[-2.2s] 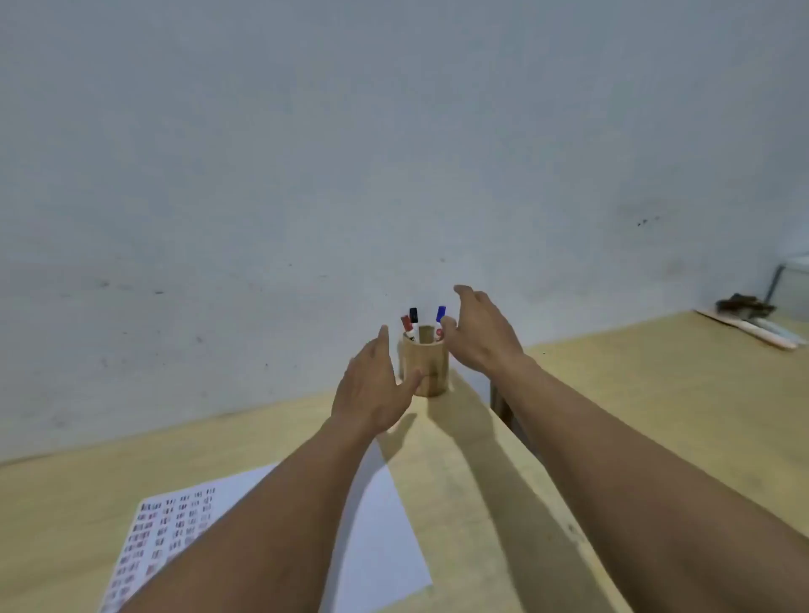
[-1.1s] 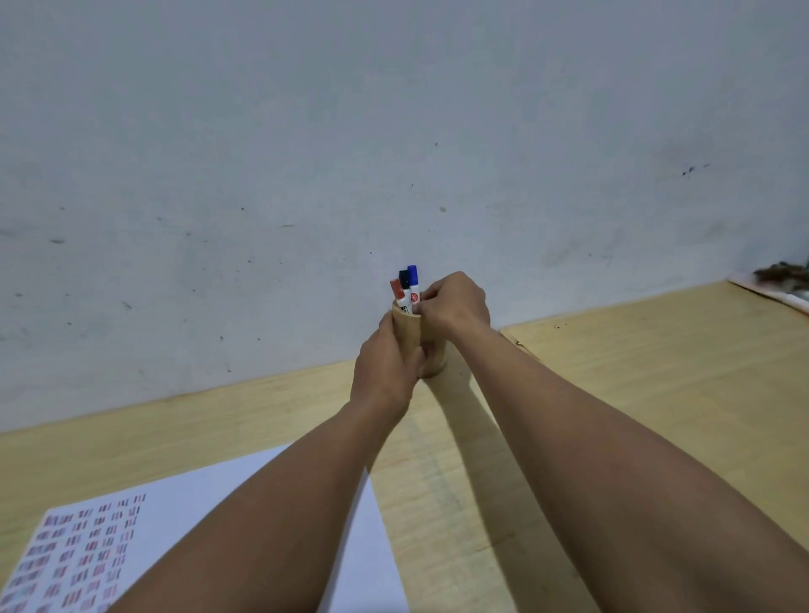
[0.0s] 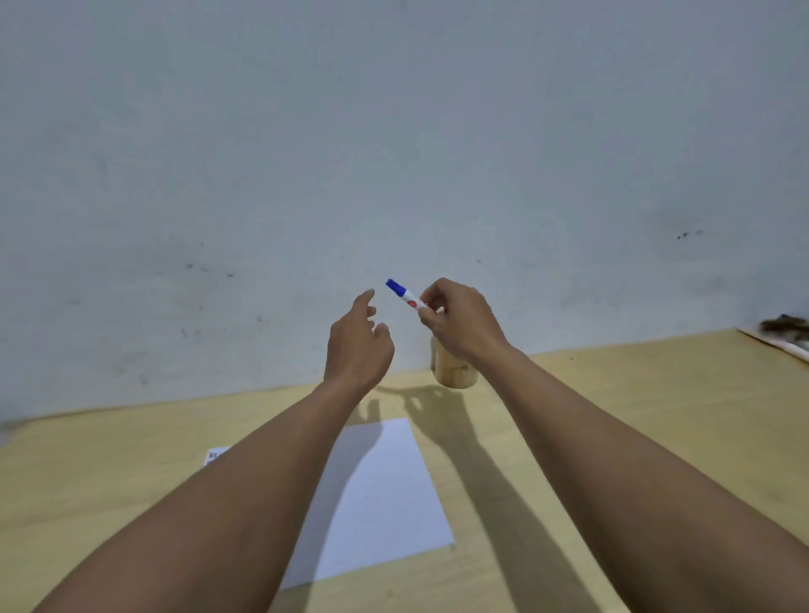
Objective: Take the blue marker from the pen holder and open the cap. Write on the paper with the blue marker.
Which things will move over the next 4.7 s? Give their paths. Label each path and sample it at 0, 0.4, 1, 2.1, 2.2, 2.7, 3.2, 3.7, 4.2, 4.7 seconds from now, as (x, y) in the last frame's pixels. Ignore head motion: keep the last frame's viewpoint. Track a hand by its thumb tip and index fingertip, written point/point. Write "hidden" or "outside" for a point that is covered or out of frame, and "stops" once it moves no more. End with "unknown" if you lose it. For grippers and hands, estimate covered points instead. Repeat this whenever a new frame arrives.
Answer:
blue marker: (417, 305) (363, 340) (335, 379) (291, 449) (289, 462) (280, 508) (281, 509) (300, 484) (293, 470) (305, 436)
blue marker cap: (396, 287) (330, 331) (275, 374) (170, 490) (170, 490) (170, 490) (170, 490) (170, 490) (159, 480) (226, 442)
left hand: (376, 324)/(370, 291) (325, 332)/(340, 327) (265, 371)/(271, 376) (166, 500)/(147, 462) (154, 514)/(139, 478) (148, 554)/(160, 514) (151, 554)/(160, 513) (142, 514)/(141, 478) (158, 491)/(173, 485) (215, 437)/(221, 437)
right hand: (418, 307)/(419, 308) (369, 341)/(370, 330) (295, 368)/(287, 382) (256, 479)/(264, 483) (254, 493)/(266, 497) (251, 536)/(261, 558) (249, 538)/(258, 558) (259, 511)/(274, 522) (262, 482)/(258, 497) (283, 433)/(276, 439)

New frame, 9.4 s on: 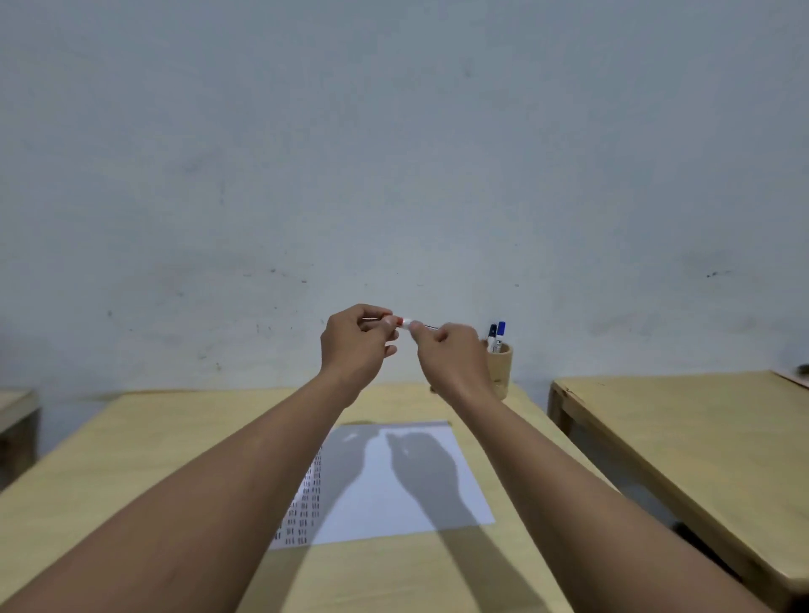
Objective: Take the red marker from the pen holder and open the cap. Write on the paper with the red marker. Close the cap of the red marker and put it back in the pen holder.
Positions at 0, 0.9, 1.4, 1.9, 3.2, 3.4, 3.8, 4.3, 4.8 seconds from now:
red marker: (418, 326) (374, 377) (354, 408) (347, 420) (349, 469) (365, 454) (359, 434) (362, 424) (387, 405)
red marker cap: (397, 321) hidden hidden hidden (235, 464) (235, 464) (257, 447) (283, 424) (321, 406)
left hand: (389, 320)/(392, 320) (279, 414)/(276, 409) (243, 449)/(251, 436) (234, 464)/(233, 422) (232, 504)/(235, 480) (230, 501)/(237, 485) (236, 455)/(241, 426) (280, 422)/(279, 418) (315, 404)/(319, 402)
right hand: (417, 319)/(425, 348) (341, 389)/(338, 395) (327, 428)/(325, 433) (319, 438)/(320, 440) (321, 490)/(328, 502) (331, 472)/(337, 490) (331, 441)/(324, 452) (344, 424)/(337, 430) (370, 399)/(365, 407)

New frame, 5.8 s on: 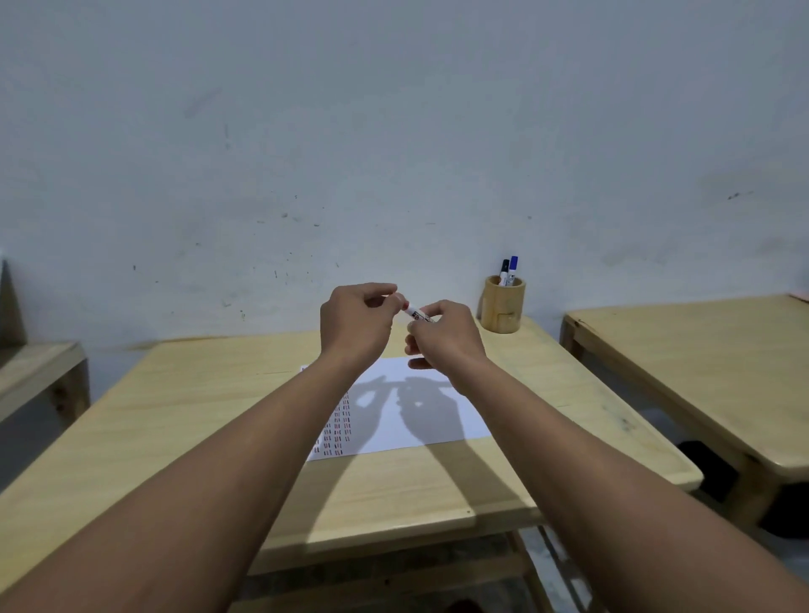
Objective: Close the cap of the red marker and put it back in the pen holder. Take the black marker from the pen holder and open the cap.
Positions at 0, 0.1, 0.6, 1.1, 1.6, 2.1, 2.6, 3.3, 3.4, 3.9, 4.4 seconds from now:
red marker: (420, 316) (435, 308) (511, 273) (512, 263) (495, 280) stops
red marker cap: (403, 305) (419, 288) (515, 238) (513, 245) (492, 268) stops
black marker: (503, 278) (503, 278) (503, 278) (503, 278) (503, 278) (507, 275) (502, 277) (517, 254) (523, 243) (471, 265) (401, 262)
black marker cap: (504, 265) (504, 265) (504, 265) (504, 265) (504, 265) (508, 266) (505, 263) (525, 225) (526, 211) (450, 232) (388, 258)
left hand: (397, 292)/(404, 291) (405, 277)/(421, 288) (482, 283)/(471, 275) (504, 307)/(476, 287) (508, 310)/(492, 297) (505, 311)/(492, 297) (510, 309)/(493, 295) (508, 305)/(484, 285) (504, 302)/(478, 274) (431, 233)/(435, 232) (381, 259)/(382, 256)
right hand: (420, 327)/(416, 321) (432, 313)/(433, 313) (511, 258)/(508, 260) (513, 256)/(513, 258) (519, 268)/(509, 251) (512, 275)/(510, 267) (508, 273)/(504, 259) (524, 230)/(521, 226) (528, 219)/(522, 210) (455, 239)/(453, 236) (398, 255)/(407, 251)

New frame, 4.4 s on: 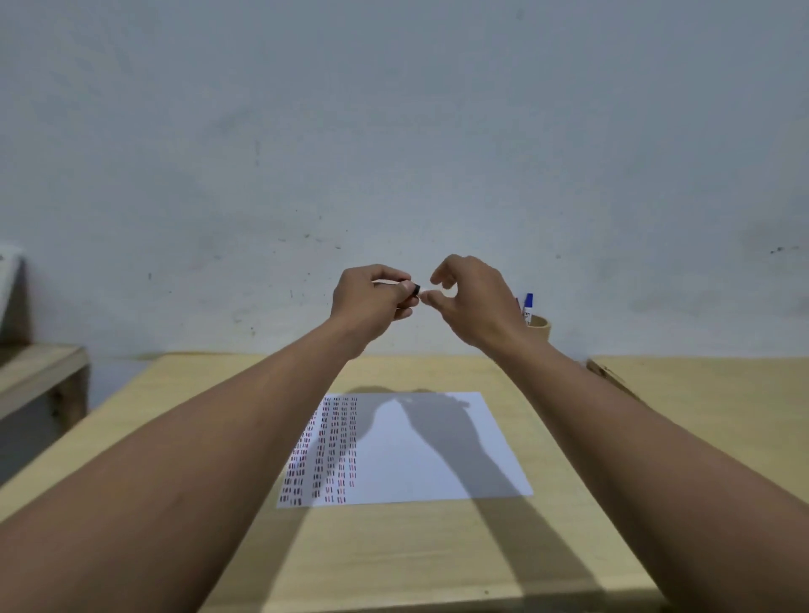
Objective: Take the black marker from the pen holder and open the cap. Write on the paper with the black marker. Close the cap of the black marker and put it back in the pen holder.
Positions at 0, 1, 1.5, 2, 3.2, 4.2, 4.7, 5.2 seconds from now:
black marker: (427, 294) (388, 328) (380, 362) (401, 399) (389, 435) (406, 389) (433, 366) (436, 362)
black marker cap: (413, 289) (319, 335) (298, 380) (277, 422) (277, 422) (323, 393) (370, 369) (381, 359)
left hand: (406, 289)/(408, 287) (313, 327)/(313, 334) (278, 415)/(284, 405) (268, 445)/(270, 423) (273, 458)/(278, 434) (317, 383)/(321, 386) (364, 362)/(367, 363) (375, 352)/(378, 356)
right hand: (425, 287)/(435, 284) (353, 318)/(350, 328) (345, 355)/(344, 367) (368, 411)/(368, 424) (366, 450)/(375, 469) (388, 387)/(384, 392) (410, 359)/(405, 366) (412, 351)/(407, 362)

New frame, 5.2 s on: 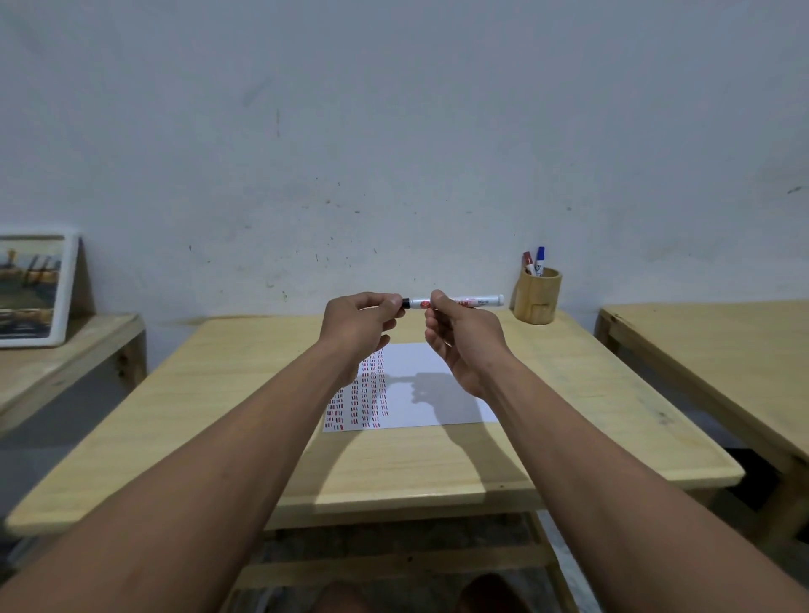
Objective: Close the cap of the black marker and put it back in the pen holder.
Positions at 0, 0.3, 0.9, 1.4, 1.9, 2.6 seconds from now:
black marker: (453, 302) (451, 306) (457, 289) (534, 258) (560, 236) (545, 269)
black marker cap: (404, 303) (410, 301) (441, 278) (527, 230) (570, 208) (547, 258)
left hand: (399, 298)/(402, 301) (404, 292)/(410, 299) (436, 263)/(441, 270) (475, 255)/(484, 258) (545, 299)/(524, 281) (541, 296)/(522, 280)
right hand: (431, 295)/(427, 305) (429, 301)/(426, 306) (465, 298)/(451, 289) (524, 255)/(517, 264) (562, 228)/(560, 226) (549, 268)/(559, 273)

